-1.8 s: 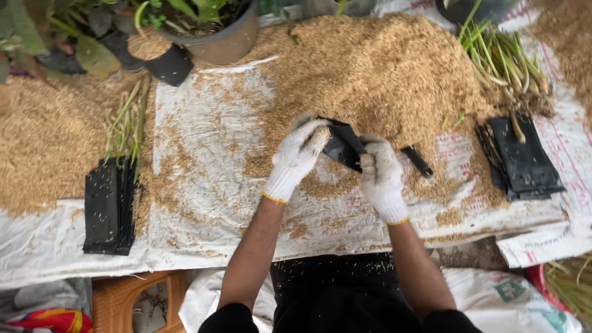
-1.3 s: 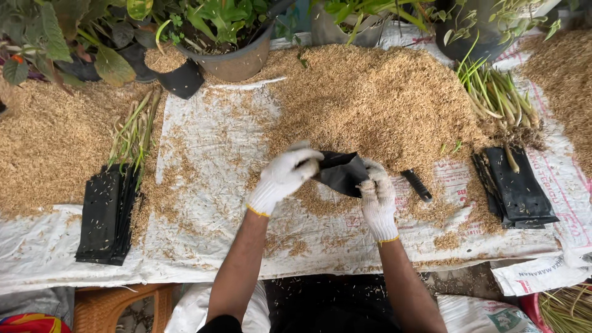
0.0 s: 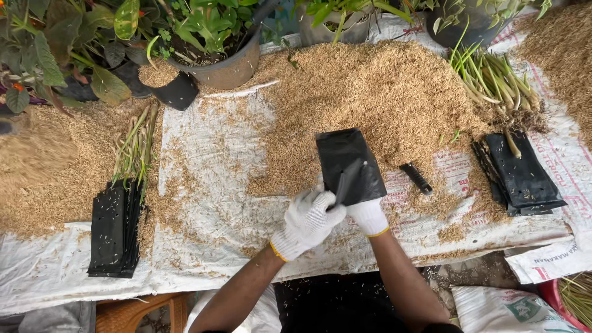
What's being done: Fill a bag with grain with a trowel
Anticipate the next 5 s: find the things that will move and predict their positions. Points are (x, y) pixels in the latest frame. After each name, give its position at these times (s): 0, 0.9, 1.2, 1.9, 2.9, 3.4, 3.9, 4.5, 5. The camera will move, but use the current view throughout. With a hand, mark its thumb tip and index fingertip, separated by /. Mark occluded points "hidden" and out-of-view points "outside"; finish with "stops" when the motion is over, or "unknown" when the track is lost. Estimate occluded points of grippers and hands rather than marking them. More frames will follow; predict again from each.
black plastic planting bag: (350, 167) (344, 169) (348, 170) (350, 166) (335, 164) (337, 181) (337, 178) (335, 174) (332, 184)
small black trowel: (414, 178) (414, 178) (414, 178) (414, 178) (414, 178) (414, 178) (412, 169) (421, 174) (379, 180)
left hand: (332, 204)/(331, 209) (329, 199)/(352, 184) (343, 166)/(321, 181) (338, 189)/(336, 153) (321, 189)/(328, 167) (315, 176)/(321, 161) (316, 170)/(324, 156) (314, 174)/(326, 154) (320, 179)/(328, 153)
right hand: (338, 193)/(337, 189) (330, 185)/(328, 186) (330, 185)/(328, 187) (337, 185)/(333, 181) (334, 195)/(331, 174) (408, 186)/(424, 176) (406, 171)/(420, 171) (418, 182)/(432, 177) (385, 189)/(415, 191)

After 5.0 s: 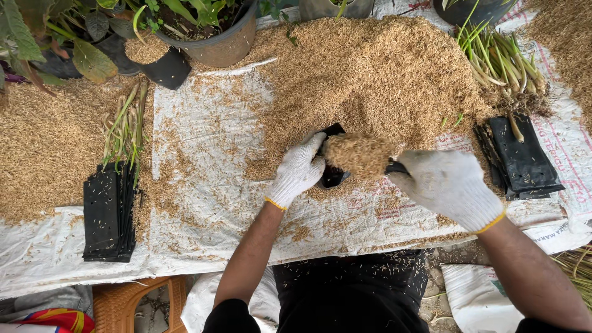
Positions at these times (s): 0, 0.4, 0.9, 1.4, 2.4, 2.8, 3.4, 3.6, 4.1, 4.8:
small black trowel: (381, 163) (347, 146) (382, 142) (517, 28) (463, 54) (462, 71) (446, 99) (442, 105) (442, 119) (453, 131)
right hand: (387, 172)/(417, 173) (351, 139)/(365, 147) (432, 123)/(421, 152) (536, 72)/(533, 59) (458, 67)/(467, 61) (457, 83)/(464, 74) (453, 111)/(449, 100) (445, 120)/(443, 110) (435, 130)/(440, 124) (441, 146)/(445, 128)

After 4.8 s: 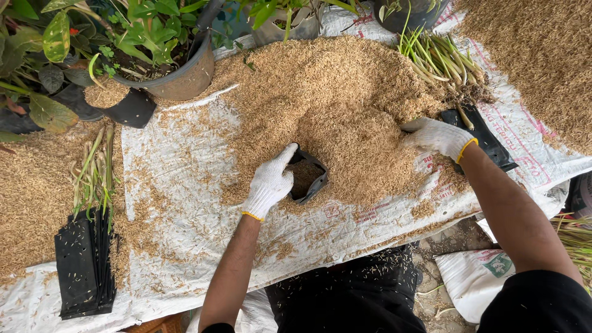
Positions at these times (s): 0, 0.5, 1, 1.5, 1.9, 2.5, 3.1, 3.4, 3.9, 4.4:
small black trowel: (402, 131) (399, 123) (366, 134) (334, 156) (313, 162) (309, 157) (367, 230) (357, 197) (358, 172) (365, 157)
right hand: (401, 145)/(402, 128) (405, 130)/(405, 116) (381, 146)/(382, 123) (348, 155)/(347, 135) (333, 162)/(333, 155) (330, 159)/(336, 152) (388, 246)/(399, 248) (362, 216)/(371, 214) (354, 179)/(368, 179) (367, 164)/(378, 162)

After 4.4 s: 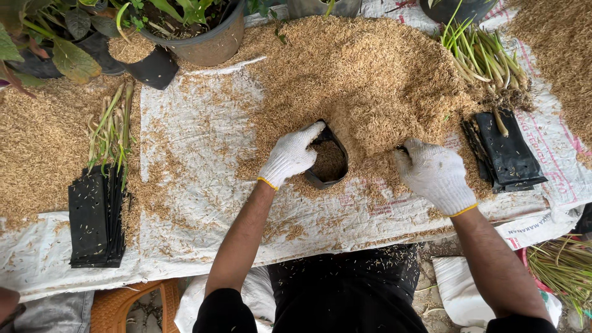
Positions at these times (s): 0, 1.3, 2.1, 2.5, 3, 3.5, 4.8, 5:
small black trowel: (397, 148) (335, 146) (408, 136) (385, 206) (360, 151) (380, 139) (350, 142) (356, 140)
right hand: (398, 155)/(409, 155) (354, 138)/(366, 153) (427, 149)/(452, 162) (403, 227)/(412, 234) (352, 153)/(362, 158) (379, 149)/(387, 146) (379, 150)/(388, 149) (381, 146)/(395, 155)

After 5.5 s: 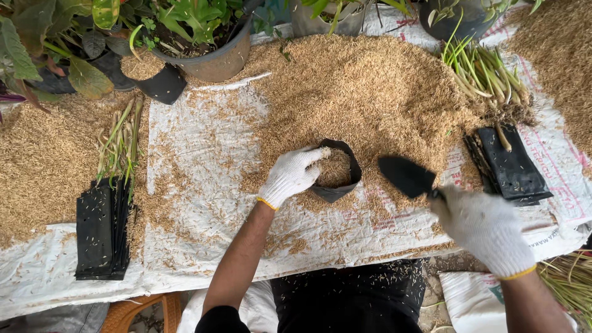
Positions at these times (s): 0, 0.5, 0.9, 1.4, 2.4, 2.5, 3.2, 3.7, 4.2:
small black trowel: (413, 179) (373, 180) (369, 162) (393, 153) (356, 162) (360, 159) (396, 207) (365, 160) (390, 151)
left hand: (318, 167)/(329, 151) (318, 163)/(331, 145) (314, 166)/(328, 145) (314, 165)/(326, 142) (315, 164)/(326, 138) (312, 165)/(329, 140) stops
right hand: (430, 200)/(454, 208) (368, 200)/(383, 204) (364, 170)/(377, 171) (399, 161)/(409, 164) (370, 163)/(388, 174) (384, 155)/(394, 162) (415, 223)/(433, 230) (359, 168)/(374, 172) (394, 158)/(402, 155)

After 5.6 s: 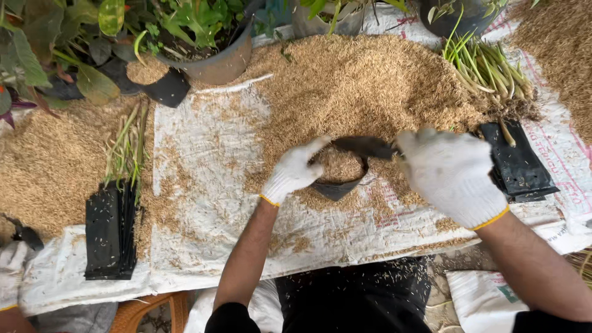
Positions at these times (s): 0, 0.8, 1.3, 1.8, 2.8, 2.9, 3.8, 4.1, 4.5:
small black trowel: (371, 147) (362, 128) (351, 141) (333, 143) (333, 145) (331, 146) (341, 143) (364, 142) (349, 145)
left hand: (320, 169)/(332, 135) (328, 145)/(331, 135) (332, 146)/(332, 142) (318, 142)/(321, 141) (317, 143)/(320, 140) (316, 148)/(318, 143) (320, 142)/(322, 139) (331, 154)/(330, 140) (333, 142)/(336, 136)
right hand: (402, 157)/(415, 151) (348, 143)/(352, 134) (330, 141)/(329, 135) (313, 142)/(314, 131) (312, 149)/(322, 146) (311, 149)/(311, 149) (316, 140)/(317, 133) (334, 134)/(330, 136) (329, 142)/(330, 133)

